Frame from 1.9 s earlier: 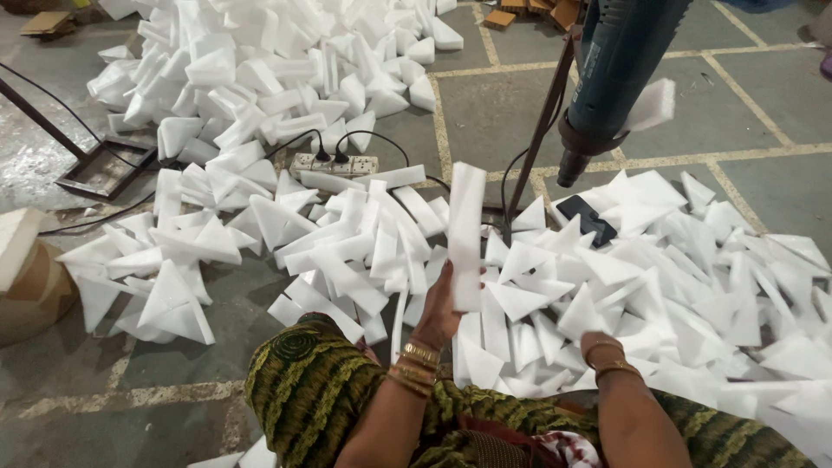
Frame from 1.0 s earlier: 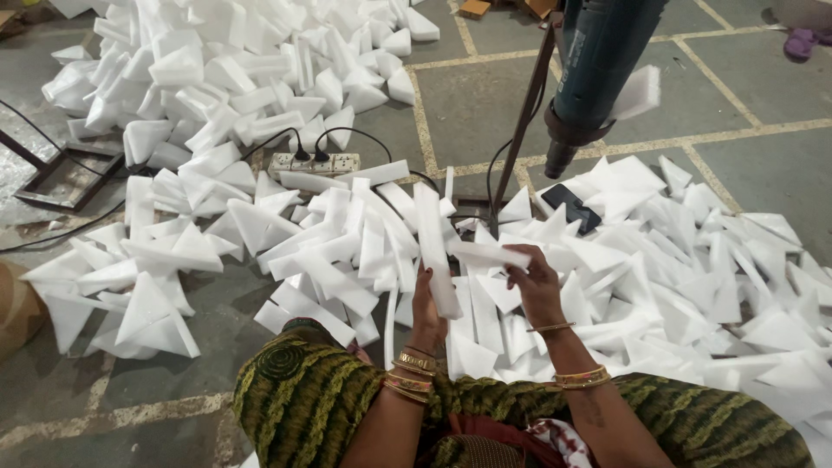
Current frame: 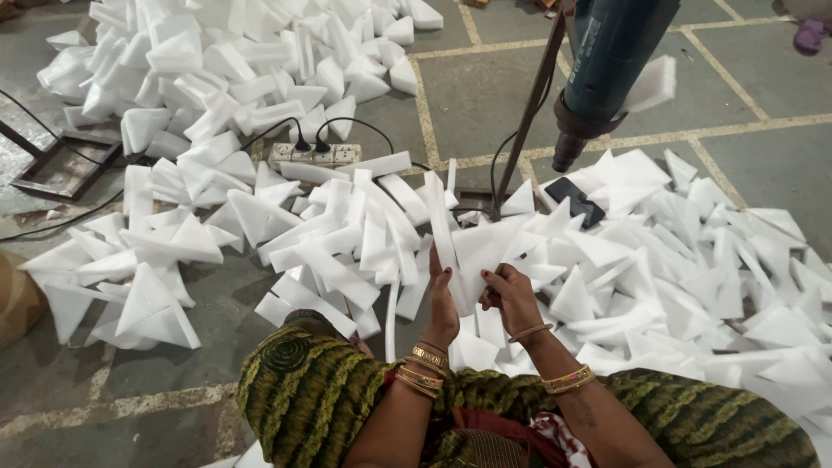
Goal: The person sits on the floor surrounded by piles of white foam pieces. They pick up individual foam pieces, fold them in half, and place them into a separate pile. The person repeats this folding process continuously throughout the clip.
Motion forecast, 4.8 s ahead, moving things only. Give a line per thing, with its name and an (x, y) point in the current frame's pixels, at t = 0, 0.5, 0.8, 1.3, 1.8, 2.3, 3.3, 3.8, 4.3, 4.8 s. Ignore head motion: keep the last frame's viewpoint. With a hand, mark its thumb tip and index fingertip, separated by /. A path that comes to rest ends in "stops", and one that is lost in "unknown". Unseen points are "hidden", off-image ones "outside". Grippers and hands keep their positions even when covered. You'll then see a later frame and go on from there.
long white foam strip: (443, 241) (446, 240) (450, 242) (457, 244) (466, 245) (512, 215) (466, 227) (452, 296) (475, 263) (470, 255)
white foam triangle: (482, 255) (478, 261) (481, 261) (487, 262) (497, 262) (541, 232) (504, 262) (514, 271) (521, 251) (508, 231)
left hand: (448, 270)/(437, 243) (451, 268)/(440, 240) (452, 269)/(446, 242) (459, 272)/(452, 247) (467, 271)/(462, 248) (502, 226)/(514, 211) (471, 267)/(463, 238) (445, 259)/(469, 247) (468, 271)/(474, 257) (457, 256)/(477, 254)
right hand: (485, 272)/(487, 279) (484, 277)/(482, 281) (487, 278)/(486, 283) (493, 279)/(493, 286) (501, 280)/(501, 284) (541, 245)/(545, 254) (507, 283)/(502, 283) (520, 286)/(519, 262) (542, 266)/(545, 244) (534, 358)/(541, 323)

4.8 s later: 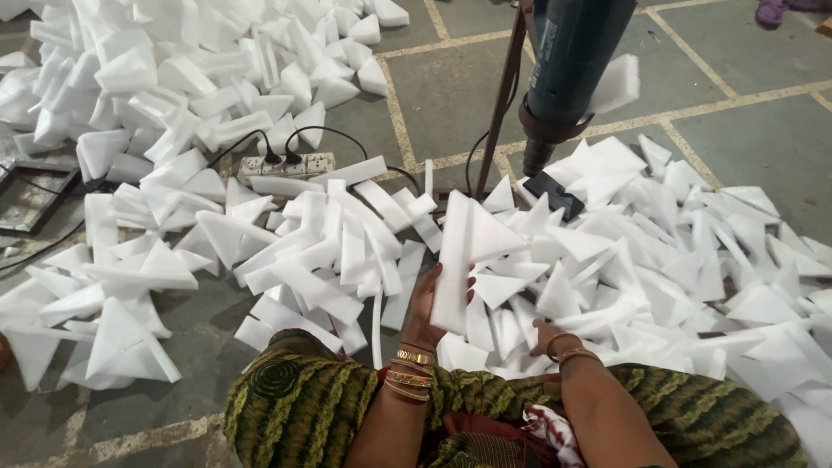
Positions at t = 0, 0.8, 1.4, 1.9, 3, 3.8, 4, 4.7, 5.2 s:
long white foam strip: (452, 263) (439, 263) (437, 265) (400, 272) (419, 249) (439, 260) (446, 263) (496, 236) (532, 197)
white foam triangle: (489, 235) (471, 233) (469, 236) (415, 240) (449, 231) (463, 234) (470, 237) (517, 213) (561, 173)
white foam triangle: (495, 289) (495, 289) (495, 289) (505, 280) (456, 294) (472, 281) (478, 282) (530, 250) (569, 199)
left hand: (439, 266)/(460, 260) (425, 268)/(445, 262) (426, 269)/(445, 265) (402, 270)/(390, 260) (421, 272)/(418, 252) (437, 272)/(436, 254) (444, 274)/(444, 256) (487, 236)/(499, 226) (520, 181)/(534, 171)
right hand: (527, 357)/(531, 320) (519, 353)/(513, 321) (526, 303)/(543, 310) (532, 293)/(517, 281) (480, 284)/(471, 266) (483, 284)/(491, 254) (490, 287)/(498, 257) (533, 255)/(541, 234) (576, 206)/(585, 186)

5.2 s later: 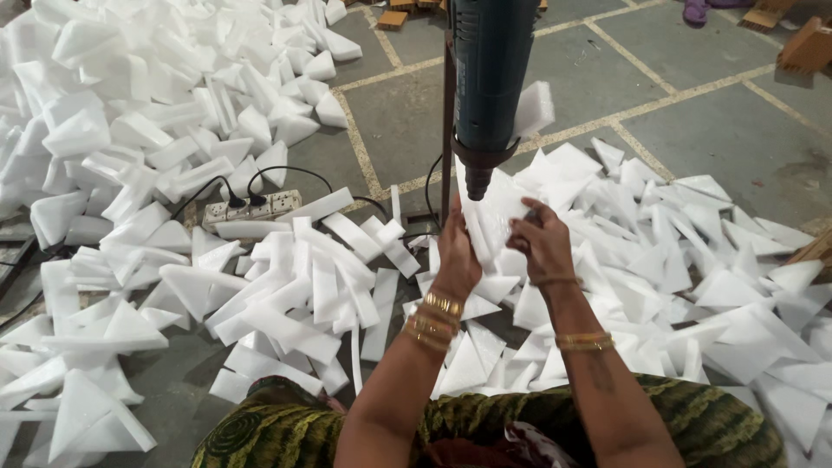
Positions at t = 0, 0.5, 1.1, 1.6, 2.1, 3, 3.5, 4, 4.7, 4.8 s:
long white foam strip: (471, 218) (408, 285) (386, 294) (399, 304) (424, 307) (422, 308) (437, 287) (461, 238) (421, 298) (415, 301)
white foam triangle: (494, 192) (428, 251) (406, 262) (421, 265) (416, 273) (449, 322) (466, 296) (490, 251) (449, 308) (442, 306)
white foam triangle: (499, 218) (445, 299) (425, 309) (422, 289) (466, 294) hidden hidden hidden hidden hidden
left hand: (455, 204)/(470, 193) (408, 304)/(407, 275) (388, 316)/(387, 290) (385, 310)/(398, 286) (376, 307)/(396, 295) (434, 325)/(409, 283) (413, 285)/(430, 257) (436, 237)/(455, 212) (428, 313)/(414, 275) (405, 316)/(407, 279)
right hand: (513, 222)/(520, 201) (460, 314)/(467, 277) (435, 324)/(442, 286) (471, 297)/(480, 264) (472, 299)/(473, 285) (452, 316)/(451, 283) (470, 293)/(471, 260) (493, 247)/(492, 213) (451, 315)/(436, 283) (449, 321)/(430, 295)

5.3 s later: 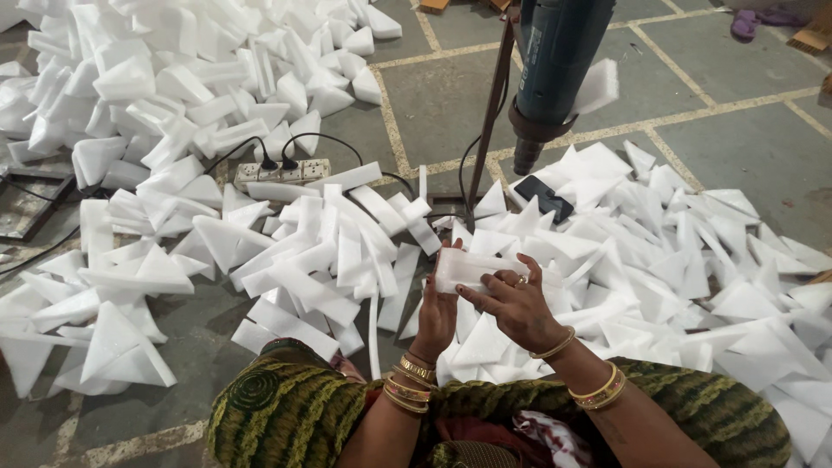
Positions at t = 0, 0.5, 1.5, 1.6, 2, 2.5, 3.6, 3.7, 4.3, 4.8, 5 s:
long white foam strip: (478, 273) (477, 276) (453, 266) (456, 268) (464, 270) (503, 225) (448, 280) (447, 282) (446, 280) (473, 278) (491, 268)
white foam triangle: (487, 261) (482, 261) (477, 279) (478, 281) (486, 282) (526, 241) (470, 293) (467, 296) (478, 289) (498, 291) (516, 281)
left hand: (427, 272)/(447, 242) (416, 259)/(449, 236) (441, 264)/(446, 237) (446, 266)/(449, 237) (458, 266)/(462, 237) (498, 219)/(500, 192) (459, 273)/(445, 237) (450, 267)/(440, 235) (434, 258)/(438, 234) (467, 255)/(469, 227) (485, 240)/(485, 215)
right hand: (481, 300)/(460, 287) (490, 295)/(470, 283) (491, 282)/(491, 251) (491, 283)/(490, 251) (497, 284)/(494, 255) (538, 242)/(541, 214) (478, 296)/(467, 269) (474, 296)/(463, 267) (486, 257)/(486, 231) (500, 271)/(495, 256) (518, 262)/(514, 246)

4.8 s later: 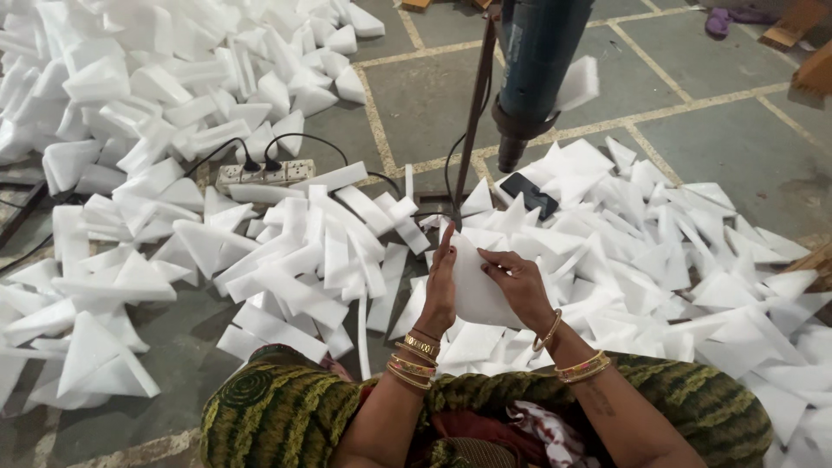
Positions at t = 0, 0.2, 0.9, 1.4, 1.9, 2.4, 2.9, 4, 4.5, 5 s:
long white foam strip: (459, 276) (476, 264) (496, 224) (464, 269) (444, 292) (437, 299) (444, 295) (440, 278) stops
white foam triangle: (484, 287) (501, 277) (520, 235) (489, 278) (467, 304) (459, 311) (470, 306) (468, 291) stops
left hand: (451, 253)/(454, 225) (470, 237)/(469, 213) (497, 193)/(483, 171) (460, 241)/(464, 213) (439, 264)/(442, 237) (419, 254)/(426, 228) (430, 259)/(437, 233) (439, 259)/(441, 234) (420, 253)/(428, 235) (427, 260)/(432, 242)
right hand: (485, 268)/(480, 252) (503, 258)/(498, 242) (529, 221)/(524, 206) (491, 261)/(483, 248) (464, 287)/(455, 271) (459, 295)/(450, 281) (468, 280)/(460, 268) (469, 269)/(469, 253) (496, 287)/(495, 267) (472, 287)/(473, 269)

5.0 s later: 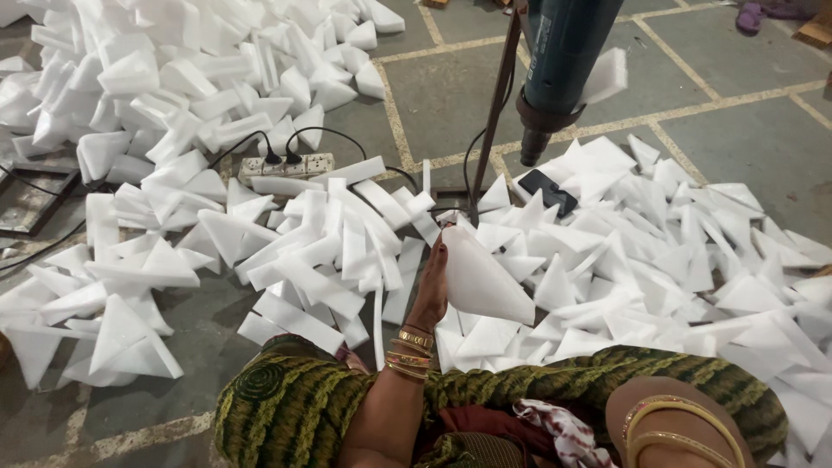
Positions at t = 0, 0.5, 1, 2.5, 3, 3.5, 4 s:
long white foam strip: (452, 268) (453, 268) (456, 263) (439, 292) hidden hidden hidden
white foam triangle: (482, 279) (484, 279) (482, 276) (450, 289) hidden hidden hidden
left hand: (443, 247)/(449, 230) (444, 245)/(450, 227) (448, 243)/(449, 221) (370, 247)/(364, 244) (389, 259)/(382, 258) (437, 300)/(414, 282) (443, 313)/(412, 282)
right hand: (488, 274)/(489, 257) (528, 292)/(531, 263) (495, 277)/(496, 263) (478, 281)/(476, 270) (356, 207)/(343, 163) (560, 283)/(573, 261) (576, 293)/(580, 289)

